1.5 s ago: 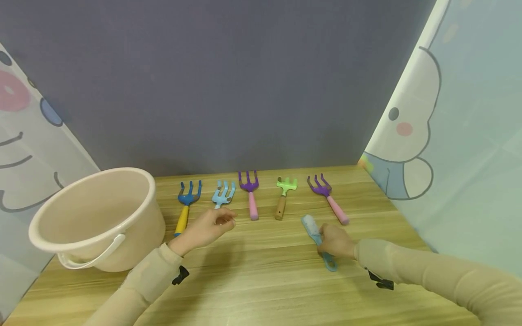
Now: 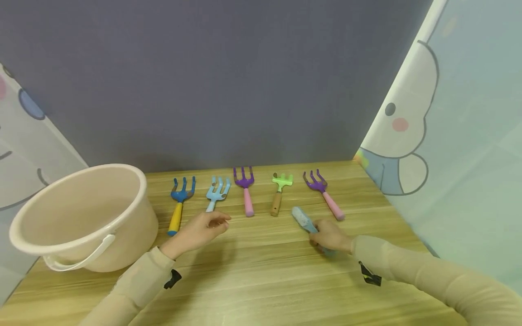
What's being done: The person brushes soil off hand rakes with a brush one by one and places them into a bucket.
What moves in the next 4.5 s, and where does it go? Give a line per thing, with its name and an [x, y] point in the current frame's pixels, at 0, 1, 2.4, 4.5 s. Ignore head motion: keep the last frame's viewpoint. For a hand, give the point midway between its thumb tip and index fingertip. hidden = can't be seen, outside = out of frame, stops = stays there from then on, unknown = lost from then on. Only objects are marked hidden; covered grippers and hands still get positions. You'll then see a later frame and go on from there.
light blue scrub brush: [312, 229] [306, 224] [311, 207] [301, 210]
left hand: [226, 226] [225, 230] [192, 202] [174, 210]
right hand: [313, 242] [309, 232] [316, 215] [306, 219]

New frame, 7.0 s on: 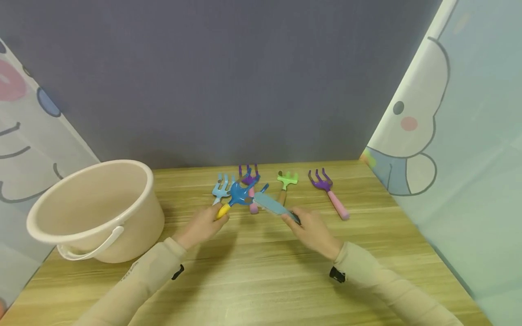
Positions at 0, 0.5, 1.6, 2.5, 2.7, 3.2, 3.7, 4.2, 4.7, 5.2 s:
light blue scrub brush: [280, 210] [277, 208] [275, 210] [274, 208] [273, 210] [268, 206] [272, 200] [272, 200] [274, 190] [270, 191]
blue hand rake with yellow handle: [227, 207] [233, 209] [237, 210] [238, 210] [239, 211] [235, 208] [235, 209] [235, 210] [239, 216] [240, 215]
left hand: [223, 220] [229, 221] [233, 223] [235, 223] [236, 223] [232, 218] [232, 219] [232, 224] [234, 229] [235, 229]
right hand: [284, 219] [281, 218] [280, 218] [280, 216] [278, 217] [271, 215] [274, 207] [275, 210] [279, 202] [275, 202]

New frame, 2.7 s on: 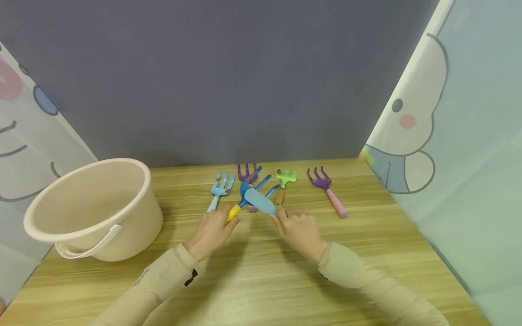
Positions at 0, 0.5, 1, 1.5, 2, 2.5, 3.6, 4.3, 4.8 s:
light blue scrub brush: [271, 208] [265, 205] [270, 199] [270, 198] [272, 188] [268, 189] [267, 189] [264, 195] [260, 197]
left hand: [233, 222] [230, 217] [230, 218] [230, 223] [232, 227] [233, 227] [230, 228] [224, 227] [224, 226]
right hand: [275, 215] [269, 214] [272, 205] [273, 209] [277, 200] [273, 200] [271, 200] [267, 207] [262, 204]

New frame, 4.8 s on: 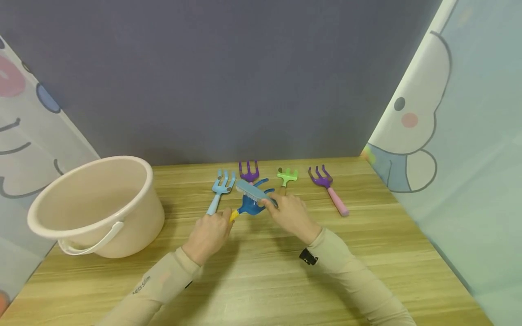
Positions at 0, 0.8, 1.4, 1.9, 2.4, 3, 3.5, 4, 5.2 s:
light blue scrub brush: [261, 196] [266, 193] [265, 195] [276, 185] [295, 179] [299, 181] [294, 179] [280, 180] [256, 189]
blue hand rake with yellow handle: [236, 214] [234, 217] [235, 217] [234, 218] [223, 207] [218, 201] [219, 198] [231, 198] [237, 200]
left hand: [225, 224] [224, 225] [225, 228] [224, 226] [219, 221] [216, 212] [212, 206] [222, 205] [229, 208]
right hand: [263, 203] [272, 206] [270, 208] [281, 195] [297, 187] [303, 195] [300, 193] [283, 192] [262, 203]

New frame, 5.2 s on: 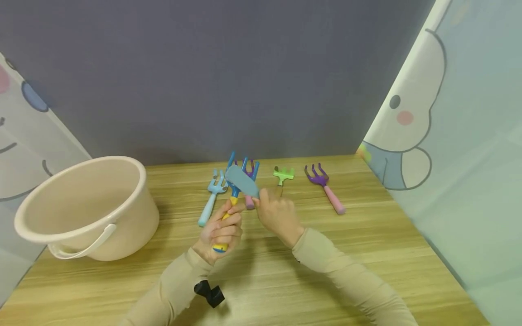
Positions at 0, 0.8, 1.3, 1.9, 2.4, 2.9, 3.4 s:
light blue scrub brush: [252, 189] [256, 188] [255, 194] [266, 190] [291, 173] [293, 179] [294, 184]
blue hand rake with yellow handle: [233, 200] [234, 204] [232, 207] [229, 208] [228, 208] [231, 210] [227, 218]
left hand: [225, 208] [226, 214] [224, 216] [219, 218] [220, 218] [228, 225] [228, 237]
right hand: [259, 203] [264, 202] [260, 210] [271, 205] [293, 186] [300, 195] [300, 198]

